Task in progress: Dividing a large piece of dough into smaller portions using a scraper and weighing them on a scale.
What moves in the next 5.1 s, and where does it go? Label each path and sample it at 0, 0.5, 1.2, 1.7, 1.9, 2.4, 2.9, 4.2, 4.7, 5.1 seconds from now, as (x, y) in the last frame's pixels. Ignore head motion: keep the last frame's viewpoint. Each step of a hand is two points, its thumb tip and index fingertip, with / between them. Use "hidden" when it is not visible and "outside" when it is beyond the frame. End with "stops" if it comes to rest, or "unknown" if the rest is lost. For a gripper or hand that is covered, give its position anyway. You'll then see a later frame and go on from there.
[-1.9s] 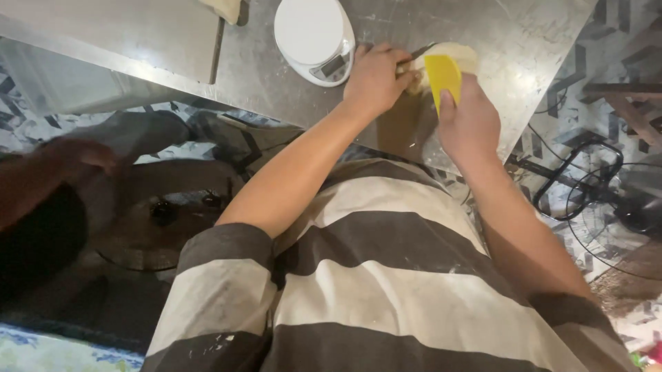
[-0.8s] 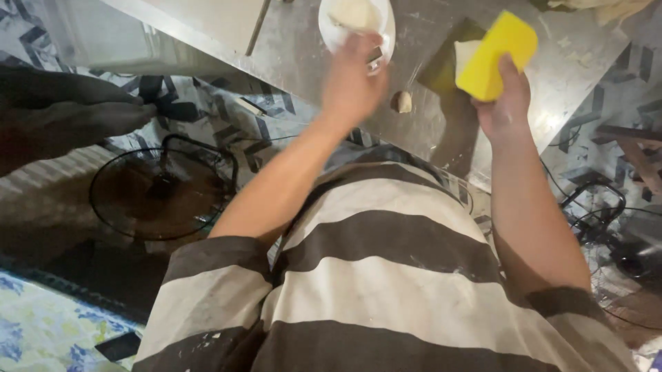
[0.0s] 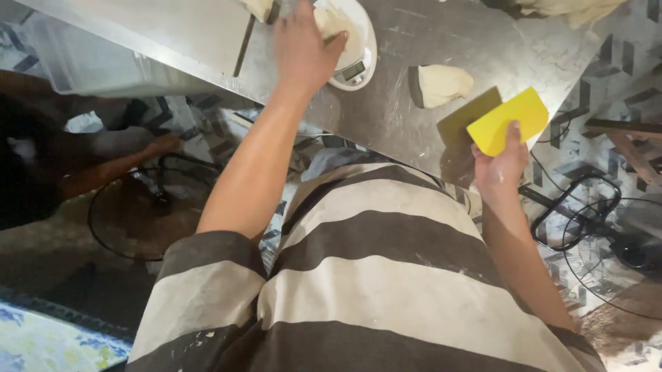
yellow plastic dough scraper: (507, 121) (494, 124) (463, 52) (492, 100) (489, 100) (488, 101) (489, 101) (456, 108) (459, 109) (439, 106)
oblong dough portion: hidden hidden (438, 91) (332, 21) (335, 24) (330, 33) (330, 33) (330, 33) (364, 15) hidden
irregular dough lump: (443, 85) (443, 85) (399, 66) (386, 61) (385, 64) (394, 69) (441, 103) (449, 83) stops
right hand: (520, 125)/(510, 118) (493, 127)/(500, 119) (459, 61)/(477, 44) (495, 96)/(502, 88) (493, 97)/(500, 88) (493, 98)/(500, 91) (494, 97)/(499, 91) (456, 110)/(464, 99) (456, 113)/(465, 102) (438, 117)/(453, 103)

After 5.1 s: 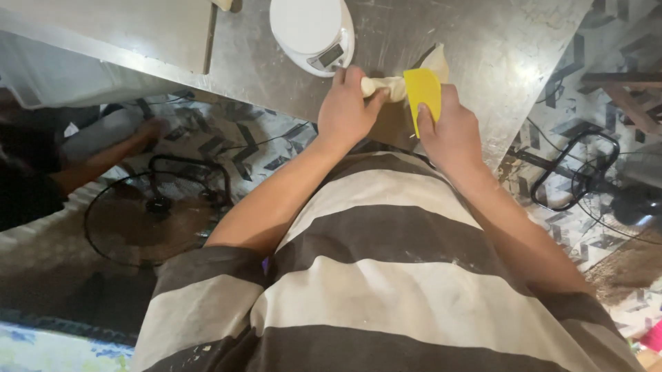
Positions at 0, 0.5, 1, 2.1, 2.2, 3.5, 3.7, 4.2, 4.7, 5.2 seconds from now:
yellow plastic dough scraper: (423, 96) (423, 81) (485, 100) (475, 95) (469, 98) (440, 107) (431, 113) (389, 96) (414, 98) (455, 97)
short dough portion: (384, 88) (334, 51) (304, 15) hidden hidden hidden hidden hidden hidden hidden
irregular dough lump: (435, 64) (435, 64) (435, 64) (435, 64) (435, 64) (435, 64) (435, 64) (435, 64) (322, 12) outside
small rounded dough lump: hidden hidden hidden hidden hidden (414, 95) (394, 94) (391, 95) stops
left hand: (385, 95)/(362, 82) (340, 58)/(319, 33) (383, 66)/(387, 44) outside unknown
right hand: (423, 108)/(437, 92) (423, 89)/(436, 67) (484, 103)/(499, 89) (473, 98)/(486, 88) (470, 96)/(485, 86) (439, 106)/(443, 92) (431, 113)/(441, 99) (390, 112)/(404, 90) (410, 95)/(419, 79) (460, 95)/(463, 80)

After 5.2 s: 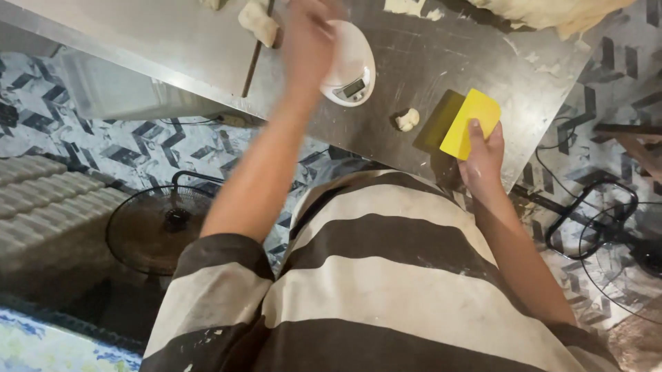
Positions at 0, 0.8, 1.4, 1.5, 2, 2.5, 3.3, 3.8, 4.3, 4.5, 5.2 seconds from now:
yellow plastic dough scraper: (471, 122) (569, 72) outside (587, 2) (577, 48) (630, 42) outside (537, 36) (492, 84) outside (543, 22)
small rounded dough lump: (408, 120) (338, 35) (372, 11) stops
left hand: (333, 20)/(326, 20) (351, 57)/(354, 29) (339, 58)/(319, 36) (337, 61)/(319, 40) (340, 57)/(321, 36) (337, 53)/(320, 35) (336, 56)/(319, 41) (340, 56)/(321, 38) (336, 54)/(321, 37) (336, 58)/(321, 41) (343, 60)/(325, 42)
right hand: (475, 120)/(478, 107) (568, 90)/(586, 69) (624, 11)/outside (613, 16)/(609, 5) (572, 47)/(596, 10) (626, 47)/outside outside outside (498, 86)/(511, 58) (578, 22)/outside outside

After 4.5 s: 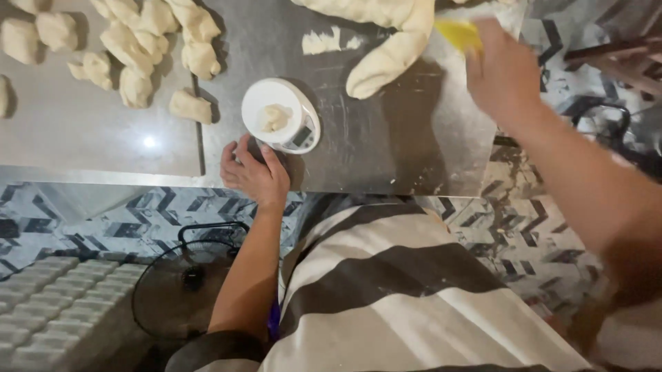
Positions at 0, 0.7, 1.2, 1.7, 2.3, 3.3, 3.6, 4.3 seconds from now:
yellow plastic dough scraper: (458, 34) (440, 59) (428, 74) outside (402, 72) outside (373, 25) outside
long thick dough strip: (391, 59) (391, 59) (396, 82) (398, 82) (382, 93) (391, 80) stops
left hand: (267, 149)/(248, 139) (274, 146)/(253, 136) (274, 149)/(254, 138) (275, 150)/(257, 139) (279, 149)/(260, 137) stops
right hand: (469, 58)/(475, 31) outside (426, 85)/(428, 49) (416, 22)/(403, 1) (385, 104)/(378, 67) (382, 24)/outside (382, 48)/(386, 11) outside

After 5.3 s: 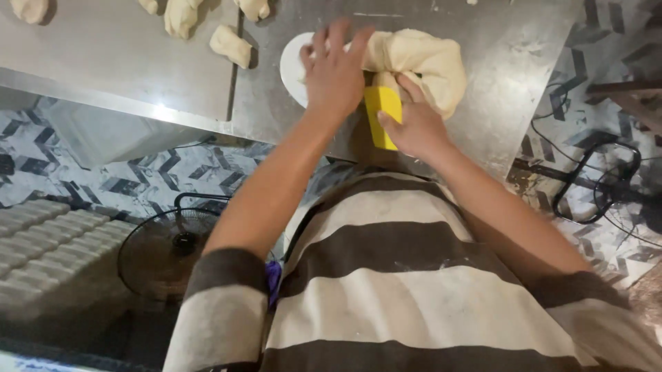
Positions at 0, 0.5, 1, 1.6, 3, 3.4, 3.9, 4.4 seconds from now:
yellow plastic dough scraper: (383, 115) (572, 147) (640, 207) (464, 164) (440, 131) (410, 128) (449, 140) (444, 136)
long thick dough strip: (424, 62) (467, 84) (545, 149) (497, 71) (503, 73) stops
left hand: (354, 68)/(367, 30) (364, 44)/(352, 27) (444, 176)/(458, 135) (409, 145)/(395, 122) (408, 131)/(407, 116) (400, 138)/(397, 133) (374, 132)/(374, 126) (344, 77)/(340, 70)
right hand: (378, 122)/(390, 115) (587, 152)/(564, 144) outside/(657, 208) (460, 169)/(478, 156) (440, 135)/(451, 123) (415, 143)/(423, 126) (446, 141)/(453, 123) (445, 139)/(454, 128)

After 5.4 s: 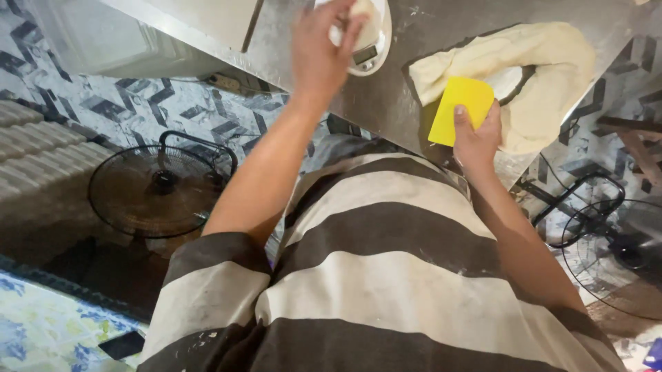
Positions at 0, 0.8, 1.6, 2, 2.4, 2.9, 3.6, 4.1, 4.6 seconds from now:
yellow plastic dough scraper: (460, 110) (431, 99) (431, 106) (453, 111) (434, 71) (422, 43) (449, 103) (468, 99) (463, 97)
long thick dough strip: (533, 48) (533, 48) (533, 48) (533, 48) (533, 48) (533, 48) (533, 48) (528, 32) (521, 35)
small rounded dough lump: (361, 14) (361, 14) (366, 12) (210, 7) outside stops
oval dough portion: hidden hidden hidden hidden hidden (406, 74) outside outside outside
left hand: (362, 21)/(353, 3) (401, 97)/(400, 90) (371, 25)/outside outside (349, 21)/(330, 11) (404, 95)/(405, 64) (371, 12)/outside (427, 88)/(427, 55) outside
right hand: (460, 105)/(472, 92) (433, 97)/(449, 82) (429, 105)/(441, 92) (452, 108)/(463, 95) (438, 88)/(451, 70) (423, 59)/(439, 41) (448, 104)/(458, 92) (471, 100)/(480, 90) (465, 99)/(476, 88)

